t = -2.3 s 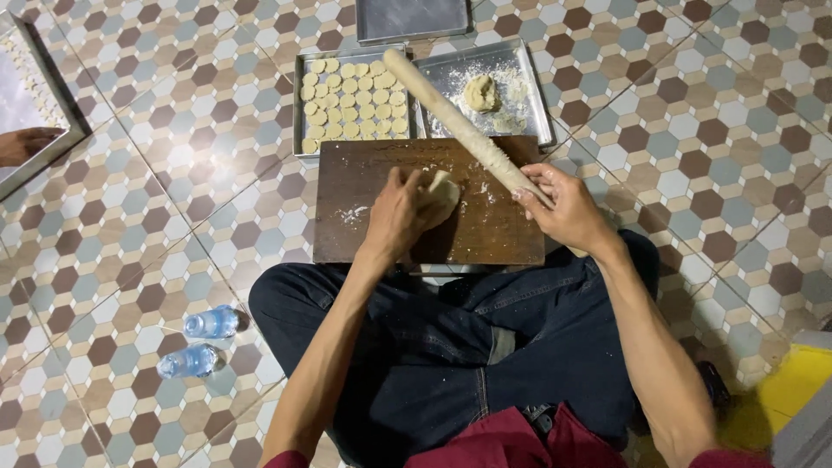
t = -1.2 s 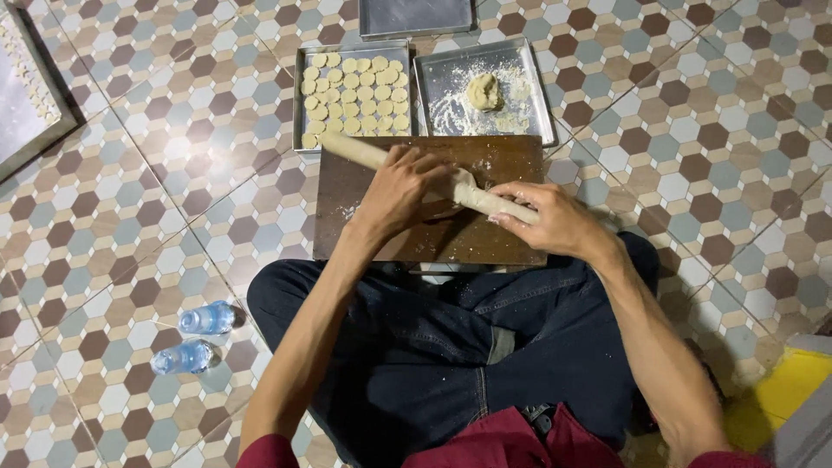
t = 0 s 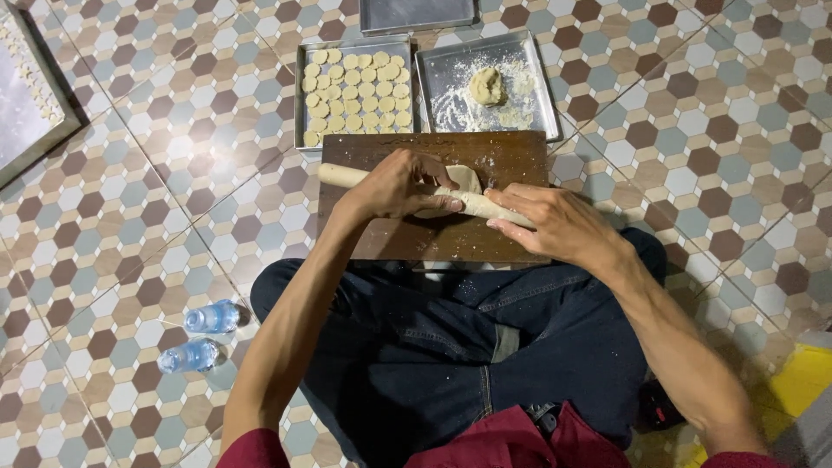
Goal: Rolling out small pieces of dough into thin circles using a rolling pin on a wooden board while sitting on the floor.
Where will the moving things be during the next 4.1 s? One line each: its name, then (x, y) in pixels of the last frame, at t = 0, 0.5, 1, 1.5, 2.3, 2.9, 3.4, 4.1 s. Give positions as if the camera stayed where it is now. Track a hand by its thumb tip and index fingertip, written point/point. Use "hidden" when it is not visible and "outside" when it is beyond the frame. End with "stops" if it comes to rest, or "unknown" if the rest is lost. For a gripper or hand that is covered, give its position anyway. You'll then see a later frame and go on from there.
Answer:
left hand: (451, 209)/(453, 192) (456, 206)/(448, 199) (455, 188)/(450, 179) (457, 209)/(461, 204) (443, 191)/(444, 168) (437, 184)/(431, 171) (444, 202)/(438, 201) (462, 210)/(458, 210)
right hand: (499, 223)/(487, 196) (497, 226)/(488, 202) (500, 216)/(490, 192) (500, 223)/(488, 200) (500, 221)/(488, 195) (499, 223)/(488, 196) (499, 240)/(484, 216) (500, 231)/(486, 217)

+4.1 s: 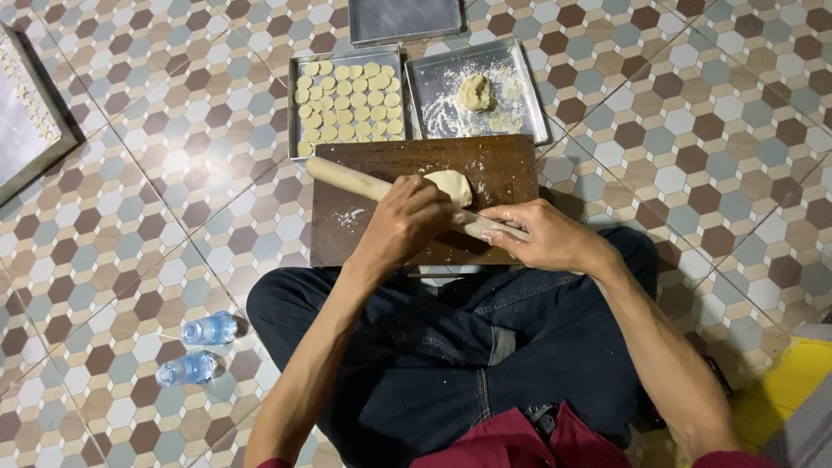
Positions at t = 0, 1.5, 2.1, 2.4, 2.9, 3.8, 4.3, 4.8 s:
wooden rolling pin: (421, 204) (466, 168) (468, 165) (471, 165) (576, 104) (607, 146) (604, 148) (600, 139)
left hand: (458, 215)/(453, 214) (432, 207)/(399, 148) (432, 206)/(390, 142) (439, 208)/(391, 131) (403, 165)/(388, 169) (324, 181)/(389, 178) (440, 176)/(416, 155) (458, 184)/(446, 176)
right hand: (495, 233)/(481, 220) (523, 213)/(514, 195) (525, 211)/(519, 195) (525, 209)/(519, 193) (587, 159)/(596, 140) (601, 170)/(613, 167) (592, 165)/(609, 163) (594, 160)/(613, 150)

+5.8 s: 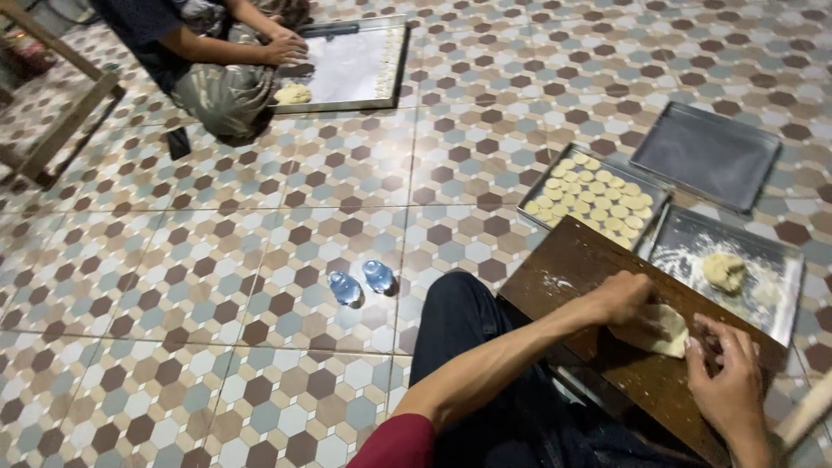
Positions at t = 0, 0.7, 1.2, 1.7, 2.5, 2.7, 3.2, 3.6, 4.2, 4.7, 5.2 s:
flattened piece of dough: (654, 328) (655, 331) (689, 328) (699, 314) (699, 314) (699, 314) (686, 328) (683, 334) (682, 333) (672, 336) (676, 320)
left hand: (657, 313)/(653, 314) (657, 322)/(656, 318) (604, 226)/(694, 285) (625, 264)/(698, 330) (640, 295)/(676, 332) (632, 247)/(661, 268) (635, 335)/(643, 316) (643, 361)/(658, 334) (633, 353)/(671, 333) (638, 353)/(652, 342) (662, 378)/(677, 329)
right hand: (692, 348)/(697, 321) (683, 348)/(686, 319) (687, 335)/(700, 307) (627, 300)/(656, 273) (675, 295)/(659, 289) (690, 314)/(690, 310) (662, 340)/(682, 300) (651, 346)/(716, 291) (668, 355)/(721, 303) (661, 346)/(710, 291) (722, 298)/(730, 284)

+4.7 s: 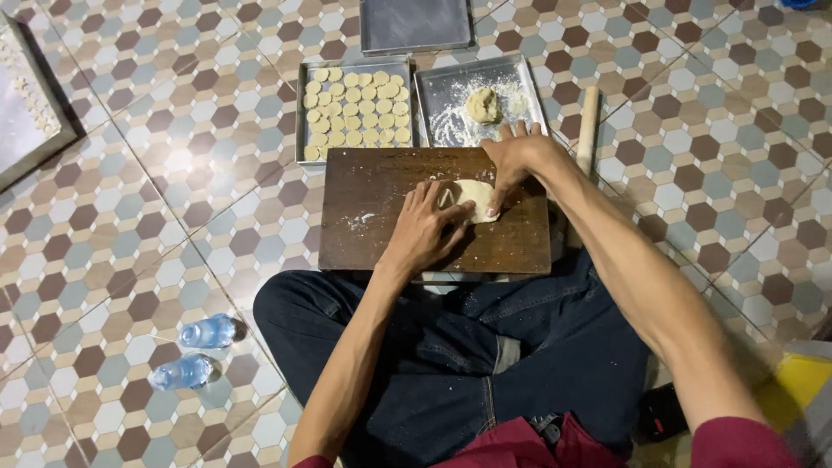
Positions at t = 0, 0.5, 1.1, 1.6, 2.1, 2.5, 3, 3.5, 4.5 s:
flattened piece of dough: (468, 202) (453, 195) (474, 162) (475, 151) (479, 157) (479, 161) (481, 163) (482, 166) (476, 171)
left hand: (463, 225)/(468, 209) (483, 238)/(472, 190) (474, 204)/(465, 171) (476, 191)/(463, 166) (480, 193)/(466, 169) (481, 195)/(465, 169) (482, 194)/(464, 167) (482, 194)/(465, 167) (420, 158)/(446, 149)
right hand: (479, 204)/(488, 133) (495, 135)/(496, 118) (476, 123)/(466, 116) (487, 139)/(465, 136) (542, 153)/(536, 146) (525, 170)/(523, 168) (513, 159)/(505, 158) (466, 137)/(447, 123) (501, 100)/(500, 87)

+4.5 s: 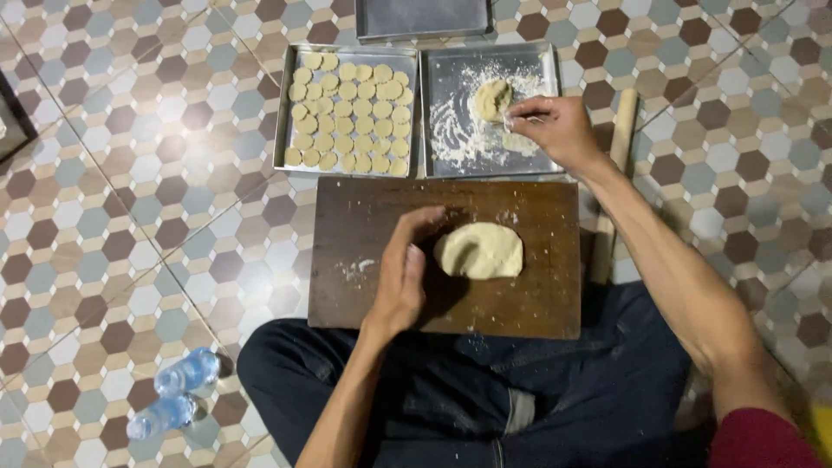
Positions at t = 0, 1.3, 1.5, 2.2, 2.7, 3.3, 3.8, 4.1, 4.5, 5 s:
flattened piece of dough: (480, 251) (477, 261) (485, 265) (491, 255) (491, 248) (501, 252) (490, 264) (484, 240) (478, 259) (469, 244)
left hand: (411, 244)/(443, 212) (473, 279)/(466, 233) (471, 302)/(465, 253) (492, 262)/(470, 213) (483, 245)/(471, 216) (454, 202)/(468, 241) (459, 198)/(463, 236) (437, 195)/(462, 241) (430, 200)/(452, 251) (420, 191)/(441, 242)
right hand: (511, 127)/(510, 111) (486, 285)/(469, 245) (498, 297)/(483, 258) (506, 257)/(485, 224) (505, 250)/(494, 219) (487, 247)/(489, 230) (477, 237)/(482, 246) (484, 213)/(479, 238) (497, 202)/(476, 237) (466, 191)/(479, 223)

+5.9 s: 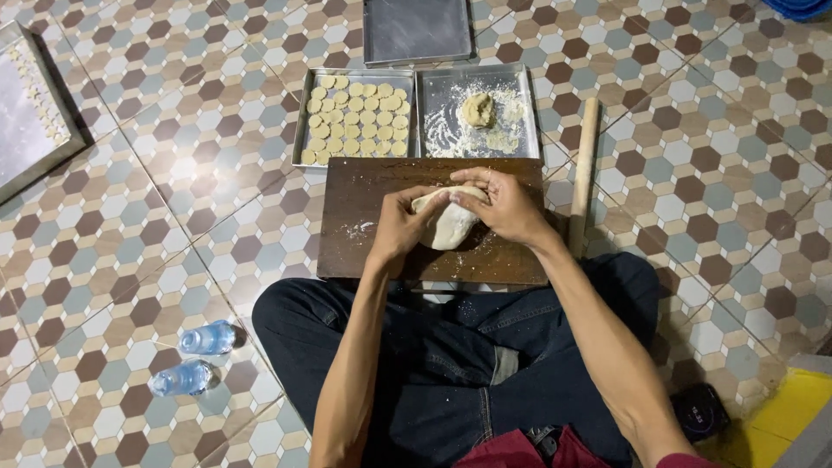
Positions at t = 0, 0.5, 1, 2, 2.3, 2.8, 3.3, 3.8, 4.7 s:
flattened piece of dough: (450, 216) (446, 206) (459, 208) (449, 208) (450, 211) (448, 210) (449, 196) stops
left hand: (456, 200)/(455, 199) (433, 183)/(441, 186) (462, 190)/(452, 212) (407, 174)/(422, 220) (436, 169)/(431, 203) (424, 169)/(438, 183) (449, 190)/(439, 219) (420, 171)/(437, 216) (454, 198)/(443, 202)
right hand: (451, 200)/(450, 180) (459, 168)/(448, 162) (460, 168)/(465, 200) (467, 177)/(458, 202) (442, 178)/(442, 194) (444, 172)/(442, 190) (451, 187)/(453, 176) (450, 177)/(456, 204) (456, 183)/(459, 198)

